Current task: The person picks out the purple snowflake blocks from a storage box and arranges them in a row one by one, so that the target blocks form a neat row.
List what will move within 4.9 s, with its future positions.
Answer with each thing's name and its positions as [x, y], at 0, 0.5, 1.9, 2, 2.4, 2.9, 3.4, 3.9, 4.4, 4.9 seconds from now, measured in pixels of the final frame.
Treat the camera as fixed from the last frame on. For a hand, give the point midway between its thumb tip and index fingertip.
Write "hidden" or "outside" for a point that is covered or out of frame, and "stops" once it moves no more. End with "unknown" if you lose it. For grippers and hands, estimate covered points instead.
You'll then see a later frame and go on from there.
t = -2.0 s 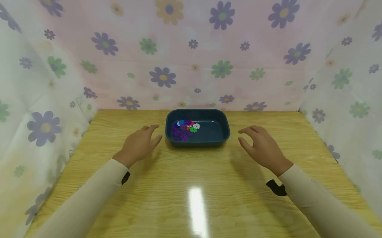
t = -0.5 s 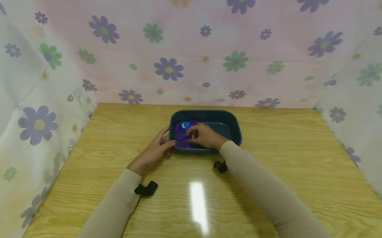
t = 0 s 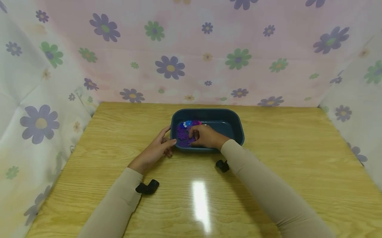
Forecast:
dark blue storage box: [207, 130] [207, 130] [208, 130] [207, 130] [207, 130] [207, 131] [207, 131] [202, 136] [196, 140] [192, 142]
purple snowflake block: hidden hidden hidden hidden hidden [192, 135] [191, 135] [217, 131] [243, 131] [236, 146]
left hand: [178, 132] [178, 132] [178, 132] [178, 132] [178, 132] [178, 132] [176, 132] [170, 135] [162, 137] [160, 139]
right hand: [193, 143] [193, 141] [194, 141] [194, 141] [194, 139] [195, 138] [195, 136] [222, 129] [247, 130] [240, 145]

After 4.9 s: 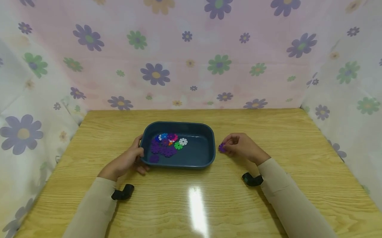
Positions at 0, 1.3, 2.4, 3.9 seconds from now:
right hand: [227, 146] [226, 149] [210, 126] [169, 154]

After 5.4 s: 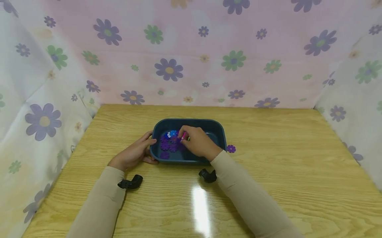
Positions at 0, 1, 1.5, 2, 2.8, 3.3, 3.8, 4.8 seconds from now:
purple snowflake block: [179, 140] [244, 132] [241, 147] stops
right hand: [183, 140] [249, 130] [246, 144] [245, 148] [238, 132] [191, 125] [175, 134] [178, 140]

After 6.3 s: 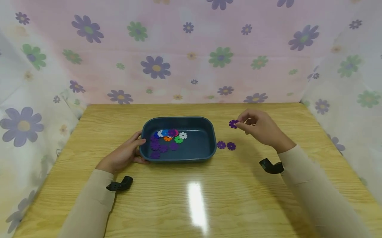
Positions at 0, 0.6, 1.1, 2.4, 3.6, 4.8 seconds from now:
purple snowflake block: [233, 124] [240, 136] [240, 143] [241, 144] hidden [240, 145]
right hand: [241, 124] [246, 135] [246, 142] [245, 143] [167, 139] [156, 156]

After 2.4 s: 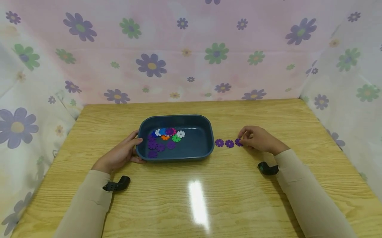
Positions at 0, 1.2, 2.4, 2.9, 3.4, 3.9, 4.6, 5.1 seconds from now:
purple snowflake block: hidden hidden hidden hidden [156, 149] [163, 141] [183, 133] [217, 132]
right hand: [243, 140] [164, 138] [154, 155] [156, 155] [161, 151] [168, 143] [189, 132] [223, 132]

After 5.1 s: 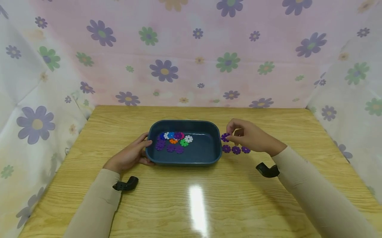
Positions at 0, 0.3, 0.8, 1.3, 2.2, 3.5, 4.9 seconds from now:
purple snowflake block: [226, 138] [240, 140] [252, 142] [256, 146] [255, 148] hidden [253, 148]
right hand: [232, 138] [246, 140] [257, 141] [260, 145] [260, 146] [206, 132] [179, 137]

